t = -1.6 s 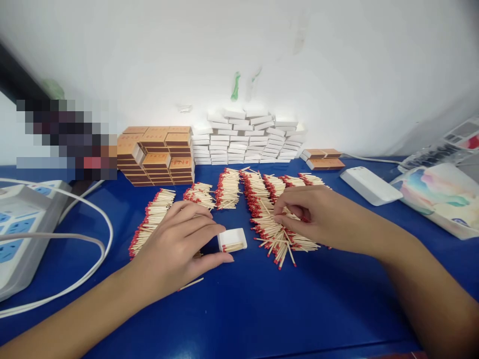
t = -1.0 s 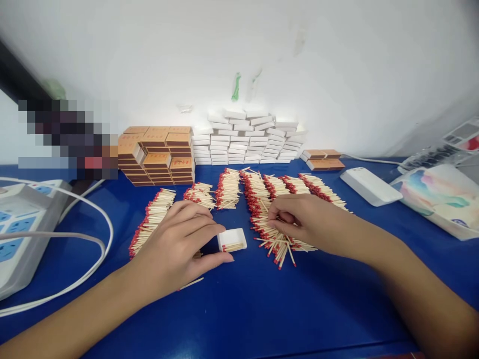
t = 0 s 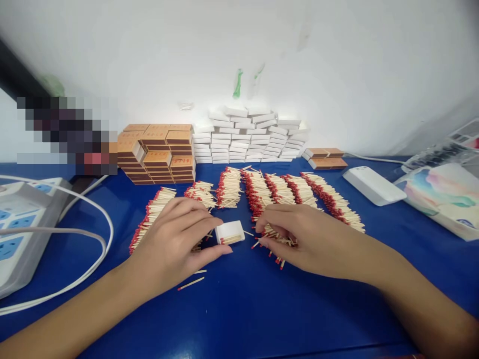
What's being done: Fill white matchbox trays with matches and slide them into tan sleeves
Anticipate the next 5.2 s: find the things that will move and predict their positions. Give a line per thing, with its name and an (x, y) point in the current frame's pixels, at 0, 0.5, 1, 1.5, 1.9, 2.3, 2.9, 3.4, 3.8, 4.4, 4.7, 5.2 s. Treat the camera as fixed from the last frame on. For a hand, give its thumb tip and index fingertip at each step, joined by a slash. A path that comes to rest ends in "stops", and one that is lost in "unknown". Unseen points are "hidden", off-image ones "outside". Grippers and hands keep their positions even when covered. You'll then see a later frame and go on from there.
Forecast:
white matchbox tray: (230, 232) (226, 221) (225, 221) (223, 220) (233, 236) (230, 228) (212, 198) (211, 200) stops
small bunch of red-tipped matches: (231, 239) (227, 227) (227, 228) (224, 225) hidden hidden hidden hidden hidden hidden hidden hidden
red-tipped match: (249, 233) (245, 231) (241, 231) (243, 232) (233, 233) hidden hidden hidden hidden hidden hidden hidden
left hand: (229, 247)/(224, 226) (222, 235)/(219, 214) (223, 235)/(219, 216) (221, 234)/(216, 214) (233, 251)/(228, 228) (228, 242)/(222, 221) (210, 211)/(202, 194) (210, 211)/(202, 195) (211, 212)/(202, 197) (213, 214)/(203, 198) stops
right hand: (266, 236)/(268, 241) (257, 238)/(259, 245) (246, 232)/(249, 235) (249, 230)/(253, 236) (242, 229)/(245, 232) (246, 226)/(245, 227) (233, 220)/(231, 212) (235, 216)/(235, 213) (235, 215)/(234, 214) (237, 217)/(240, 222) (237, 217)/(242, 217) (239, 217)/(243, 221)

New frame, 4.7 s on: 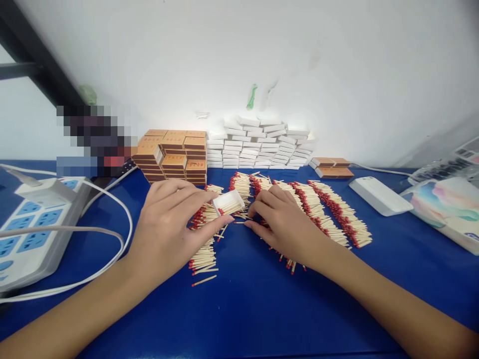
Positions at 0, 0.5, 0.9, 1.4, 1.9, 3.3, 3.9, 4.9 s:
white matchbox tray: (228, 202) (229, 203) (229, 204) (230, 205) (231, 214) (228, 206) (227, 210) (240, 225)
small bunch of red-tipped matches: (240, 222) (241, 223) (243, 225) (242, 227) (250, 212) hidden hidden hidden
small bunch of red-tipped matches: hidden hidden hidden hidden hidden (238, 221) (251, 217) (241, 223)
left hand: (228, 216)/(220, 199) (228, 216)/(219, 200) (228, 216)/(220, 200) (229, 218)/(219, 201) (232, 227)/(223, 210) (228, 216)/(218, 200) (227, 221)/(220, 206) (241, 236)/(234, 218)
right hand: (248, 220)/(252, 220) (249, 219)/(252, 224) (248, 222)/(253, 227) (246, 224)/(250, 228) (257, 210)/(261, 214) (244, 218)/(247, 221) (262, 214)/(266, 220) (251, 220)/(250, 223)

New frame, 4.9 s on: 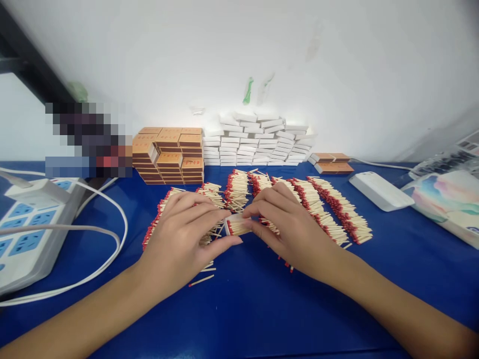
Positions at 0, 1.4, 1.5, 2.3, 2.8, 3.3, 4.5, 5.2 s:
white matchbox tray: (237, 224) (227, 208) (228, 209) (228, 209) (228, 210) (232, 217) (225, 202) (226, 204)
small bunch of red-tipped matches: hidden (247, 220) (247, 220) (241, 224) (240, 229) (242, 217) hidden hidden
left hand: (238, 236)/(231, 218) (227, 221)/(218, 204) (227, 221)/(218, 204) (226, 219)/(218, 202) (227, 221)/(218, 204) (231, 229)/(224, 212) (223, 215)/(216, 195) (223, 216)/(218, 196)
right hand: (248, 219)/(247, 222) (254, 218)/(255, 221) (254, 217)/(255, 220) (248, 222)/(247, 227) (245, 224)/(247, 229) (253, 212)/(252, 219) (245, 214)/(249, 219) (238, 223)/(242, 222)

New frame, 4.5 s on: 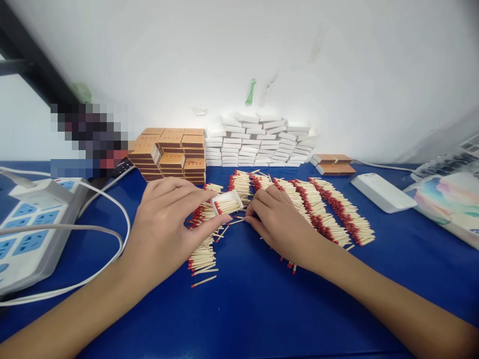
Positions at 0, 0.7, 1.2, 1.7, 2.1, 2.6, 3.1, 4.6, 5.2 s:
white matchbox tray: (228, 202) (229, 204) (226, 206) (238, 220) (225, 198) (225, 199) (226, 202) (223, 201) (229, 212)
small bunch of red-tipped matches: (237, 221) (235, 227) (247, 215) (240, 218) hidden hidden hidden hidden hidden
left hand: (226, 215)/(218, 196) (226, 216)/(220, 196) (226, 217)/(217, 200) (238, 231)/(232, 212) (222, 209)/(215, 192) (222, 211)/(216, 194) (224, 212)/(219, 194) (222, 210)/(214, 194) (229, 222)/(222, 206)
right hand: (247, 214)/(251, 219) (240, 224)/(244, 223) (251, 211)/(257, 215) (251, 212)/(248, 214) (239, 226)/(229, 218) (237, 226)/(230, 221) (232, 238)/(230, 237) (243, 212)/(247, 215) (256, 207)/(259, 213)

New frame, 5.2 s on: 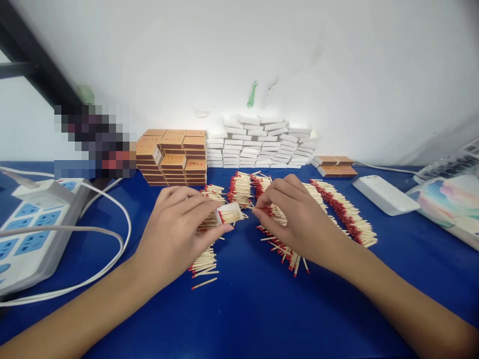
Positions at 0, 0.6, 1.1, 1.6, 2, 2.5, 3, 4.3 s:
white matchbox tray: (230, 213) (237, 226) (221, 199) (223, 202) (223, 205) (234, 220) (243, 231) (238, 225)
small bunch of red-tipped matches: hidden hidden hidden hidden (247, 213) (238, 221) (243, 230) hidden
left hand: (230, 224)/(223, 208) (240, 237)/(232, 220) (223, 206)/(211, 193) (224, 211)/(214, 196) (223, 214)/(214, 199) (235, 232)/(227, 214) (243, 246)/(236, 224) (238, 235)/(231, 219)
right hand: (257, 209)/(260, 214) (250, 223)/(246, 227) (247, 217)/(246, 219) (247, 219)/(250, 224) (256, 212)/(263, 218) (254, 214)/(258, 222) (249, 226)/(250, 228) (252, 216)/(254, 220)

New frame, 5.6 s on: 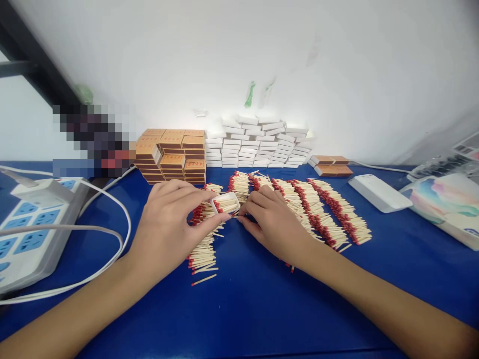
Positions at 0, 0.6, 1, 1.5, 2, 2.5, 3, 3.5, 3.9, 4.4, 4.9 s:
white matchbox tray: (226, 204) (225, 209) (240, 225) (240, 228) (225, 200) stops
small bunch of red-tipped matches: (235, 216) (246, 214) (240, 224) hidden hidden hidden hidden hidden hidden hidden hidden
red-tipped match: hidden hidden hidden hidden (243, 218) (243, 218) (243, 218) (243, 218) (242, 238) (249, 250) (247, 242)
left hand: (225, 214)/(216, 197) (224, 219)/(216, 204) (240, 237)/(232, 218) (242, 241)/(234, 221) (225, 211)/(216, 195) (225, 210)/(215, 193) (226, 211)/(217, 195) stops
right hand: (240, 215)/(242, 219) (256, 209)/(259, 215) (249, 217)/(250, 220) (252, 221)/(253, 227) (251, 209)/(254, 211) (248, 210)/(249, 218) (243, 215)/(243, 216) (248, 213)/(250, 219) (248, 218)/(248, 225) (256, 224)/(242, 230) (249, 237)/(251, 243)

